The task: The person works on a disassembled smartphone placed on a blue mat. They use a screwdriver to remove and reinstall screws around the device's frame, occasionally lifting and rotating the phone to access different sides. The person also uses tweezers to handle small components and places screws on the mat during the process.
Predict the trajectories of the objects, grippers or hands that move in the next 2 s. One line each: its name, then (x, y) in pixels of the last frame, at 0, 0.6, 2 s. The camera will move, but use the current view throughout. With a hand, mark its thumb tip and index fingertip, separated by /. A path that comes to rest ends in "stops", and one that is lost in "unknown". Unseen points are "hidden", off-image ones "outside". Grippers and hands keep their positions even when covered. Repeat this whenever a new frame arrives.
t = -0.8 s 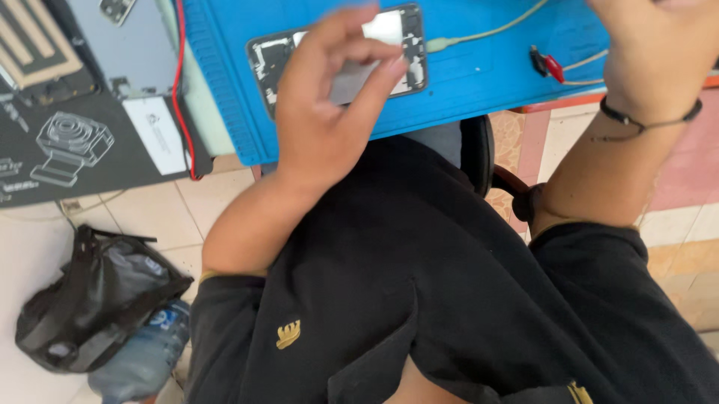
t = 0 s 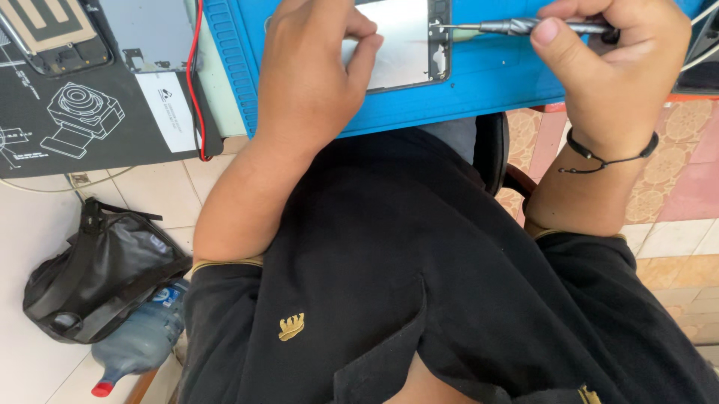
silver precision screwdriver: (526, 26) (511, 42) (469, 94)
left hand: (373, 35)/(360, 20) (362, 60)/(307, 1) (380, 120)/outside
right hand: (548, 43)/(553, 29) (526, 57)/(539, 44) (470, 105)/(494, 83)

